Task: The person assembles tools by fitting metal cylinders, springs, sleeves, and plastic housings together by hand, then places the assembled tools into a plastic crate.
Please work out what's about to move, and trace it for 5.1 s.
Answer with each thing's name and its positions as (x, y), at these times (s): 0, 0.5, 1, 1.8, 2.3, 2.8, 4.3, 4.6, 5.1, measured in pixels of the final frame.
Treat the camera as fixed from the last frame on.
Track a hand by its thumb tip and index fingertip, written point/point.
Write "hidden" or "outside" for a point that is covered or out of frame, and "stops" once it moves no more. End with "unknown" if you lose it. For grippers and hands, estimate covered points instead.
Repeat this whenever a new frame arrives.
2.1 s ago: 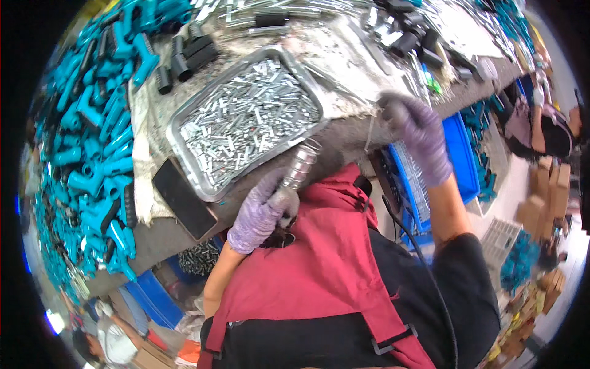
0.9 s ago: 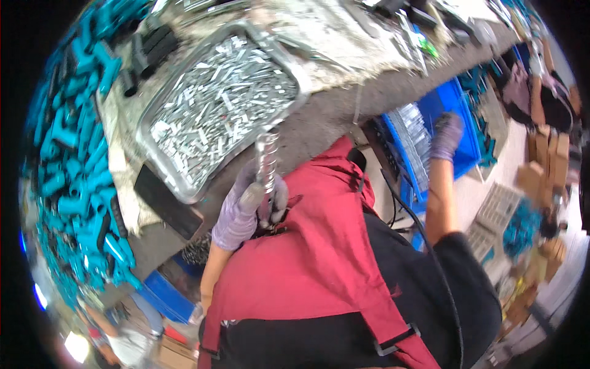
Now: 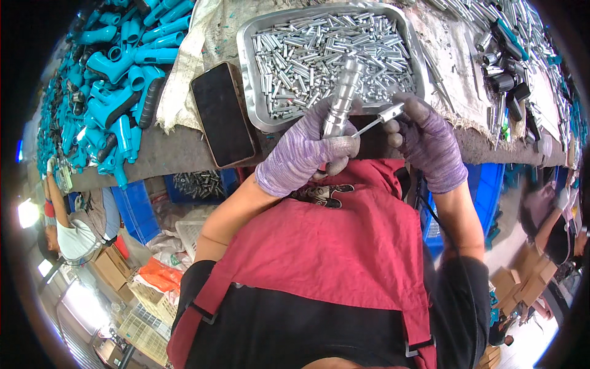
steel cylinder with coil spring: (340, 106) (367, 130) (372, 131) (310, 128) (206, 124) (213, 136) (318, 123) (310, 116) (325, 111)
thin metal plunger rod: (378, 121) (447, 99) (421, 104) hidden hidden hidden hidden hidden hidden
teal slotted barrel housing: hidden hidden hidden hidden hidden outside (318, 126) (309, 119) (321, 112)
left hand: (355, 145)/(358, 107) (366, 154)/(353, 123) (362, 158)/(351, 123) (287, 132)/(322, 115) (193, 137)/(214, 114) (194, 145)/(217, 120) (306, 148)/(321, 122) (298, 141)/(314, 117) (317, 138)/(322, 116)
right hand: (415, 103)/(395, 99) (496, 93)/(479, 79) (432, 101)/(416, 92) (342, 54)/(330, 60) (173, 3)/outside outside (336, 58)/(329, 50) (353, 58)/(333, 48) (334, 128)/(335, 116)

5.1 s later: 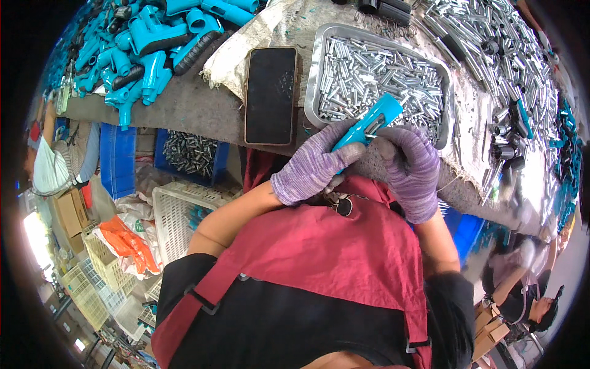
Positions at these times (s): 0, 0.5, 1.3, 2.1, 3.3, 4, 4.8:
steel cylinder with coil spring: (372, 127) (378, 147) (386, 178) (362, 119) hidden (376, 122) (364, 110)
teal slotted barrel housing: (368, 127) (376, 158) (382, 175) (362, 124) (344, 97) (377, 120) (367, 107)
left hand: (362, 148)/(362, 131) (373, 185)/(376, 145) (369, 200)/(373, 170) (340, 123)/(368, 156) (327, 143)/(318, 104) (353, 144)/(360, 113) (348, 131)/(351, 100)
right hand: (379, 144)/(384, 134) (384, 178)/(389, 157) (405, 124)/(395, 110) (374, 142)/(376, 134) (383, 108)/(385, 96) (365, 119)/(373, 106) (359, 119)/(366, 87)

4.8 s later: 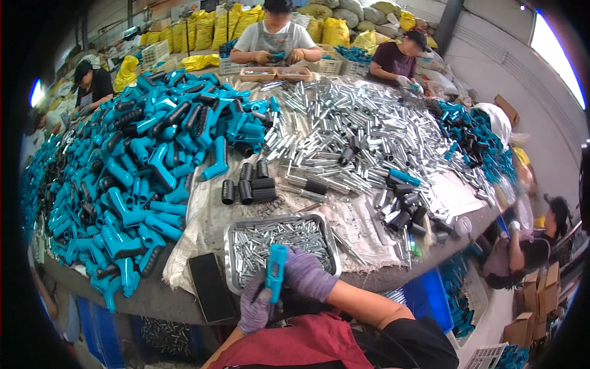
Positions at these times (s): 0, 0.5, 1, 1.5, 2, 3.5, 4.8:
steel cylinder with coil spring: (275, 274) (275, 266) (277, 266) (278, 266) (263, 291) (270, 304) (268, 305)
teal slotted barrel housing: (276, 271) (275, 264) (277, 266) (278, 266) (265, 250) (278, 265) (284, 265)
black cylindrical sleeve: (315, 187) (315, 187) (315, 187) (315, 187) (315, 187) (315, 187) (343, 177)
left hand: (269, 292)/(265, 271) (269, 286)/(264, 263) (272, 287)/(268, 264) (272, 287)/(269, 264) (254, 266)/(259, 250) (269, 284)/(271, 261) (272, 281)/(277, 260)
right hand: (280, 278)/(275, 254) (274, 275)/(276, 260) (279, 274)/(280, 259) (289, 265)/(285, 251) (289, 257)/(284, 248) (281, 269)/(279, 255) (357, 169)/(350, 169)

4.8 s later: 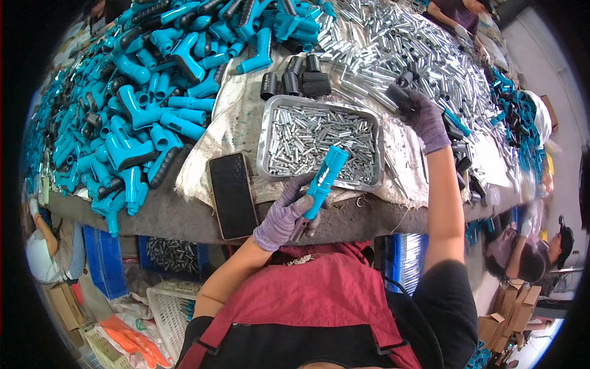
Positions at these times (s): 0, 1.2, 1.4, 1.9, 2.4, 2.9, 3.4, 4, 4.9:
teal slotted barrel housing: (324, 181) (320, 215) (316, 219) (316, 214) (314, 217) (321, 212) (326, 210) (319, 221) (320, 223)
black cylindrical sleeve: (399, 96) (344, 196) (336, 203) (339, 190) (335, 192) (342, 188) (347, 187) (342, 201) (346, 208)
metal coil spring: hidden hidden hidden hidden hidden hidden hidden (379, 169) (373, 194)
left hand: (309, 199)/(316, 173) (324, 217)/(326, 195) (316, 224)/(317, 179) (318, 214)/(323, 181) (314, 215)/(318, 184) (322, 212)/(326, 189) (325, 211)/(331, 187) (319, 221)/(329, 196) (321, 228)/(329, 202)
right hand: (413, 93)/(404, 90) (341, 165)/(344, 171) (336, 164)/(341, 168) (452, 96)/(434, 89) (406, 127)/(399, 123) (362, 65)/(356, 56) (355, 66)/(347, 56) (386, 175)/(378, 165) (382, 193)/(376, 183)

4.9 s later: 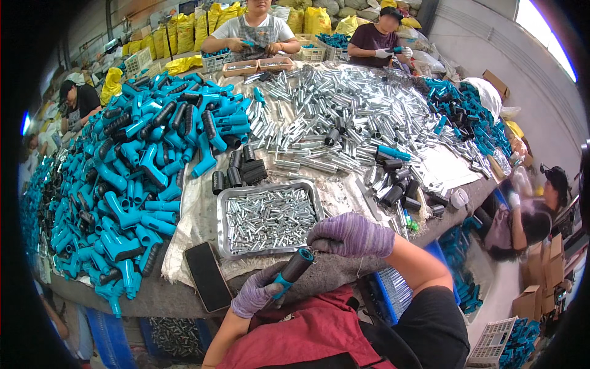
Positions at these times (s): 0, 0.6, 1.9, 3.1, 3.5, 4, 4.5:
teal slotted barrel housing: (281, 285) (238, 285) (158, 287) (181, 278) (193, 279) (179, 292) (184, 292)
black cylindrical sleeve: (296, 267) (236, 269) (145, 280) (187, 261) (202, 264) (188, 277) (193, 279)
metal coil spring: (311, 249) hidden (128, 265) (193, 248) hidden hidden hidden
teal pistol-grip handle: hidden hidden hidden (161, 237) (189, 238) (208, 245) (211, 245)
left hand: (280, 288)/(287, 266) (248, 292)/(247, 267) (159, 286)/(154, 275) (193, 281)/(182, 268) (204, 282)/(187, 270) (201, 289)/(181, 277) (209, 290)/(195, 280)
right hand: (317, 246)/(311, 239) (320, 243)/(301, 218) (227, 136)/(209, 117) (175, 252)/(151, 229) (195, 256)/(184, 229) (210, 269)/(188, 247) (196, 276)/(191, 247)

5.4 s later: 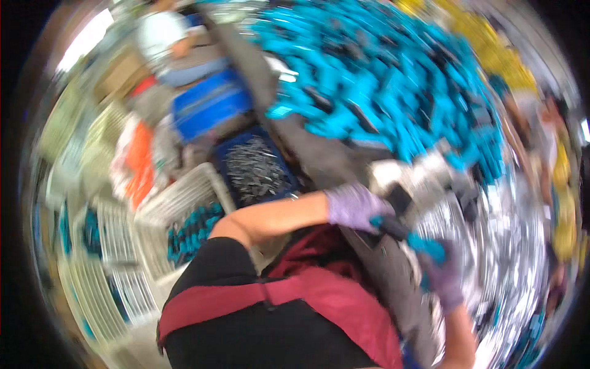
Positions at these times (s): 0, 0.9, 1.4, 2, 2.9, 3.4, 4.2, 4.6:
steel cylinder with coil spring: hidden hidden hidden hidden hidden hidden (184, 61) (176, 183)
teal slotted barrel housing: (377, 221) (404, 254) (393, 288) (379, 289) (403, 250) (390, 254) (193, 91) (181, 194)
black cylindrical sleeve: (395, 229) (427, 255) (406, 299) (391, 301) (410, 271) (396, 274) (204, 123) (187, 207)
teal pistol-grip handle: (431, 248) (467, 255) (450, 314) (427, 317) (420, 305) (410, 309) (238, 171) (200, 227)
left hand: (375, 234)/(387, 215) (407, 273)/(409, 260) (400, 307)/(395, 293) (384, 310)/(385, 293) (393, 241)/(413, 240) (381, 245)/(398, 241) (223, 147)/(236, 135) (195, 210)/(193, 215)
right hand: (422, 254)/(434, 244) (483, 247)/(485, 231) (492, 321)/(479, 297) (475, 301)/(491, 289) (426, 307)/(434, 290) (402, 317)/(415, 300) (416, 307)/(431, 291) (400, 287)/(402, 276)

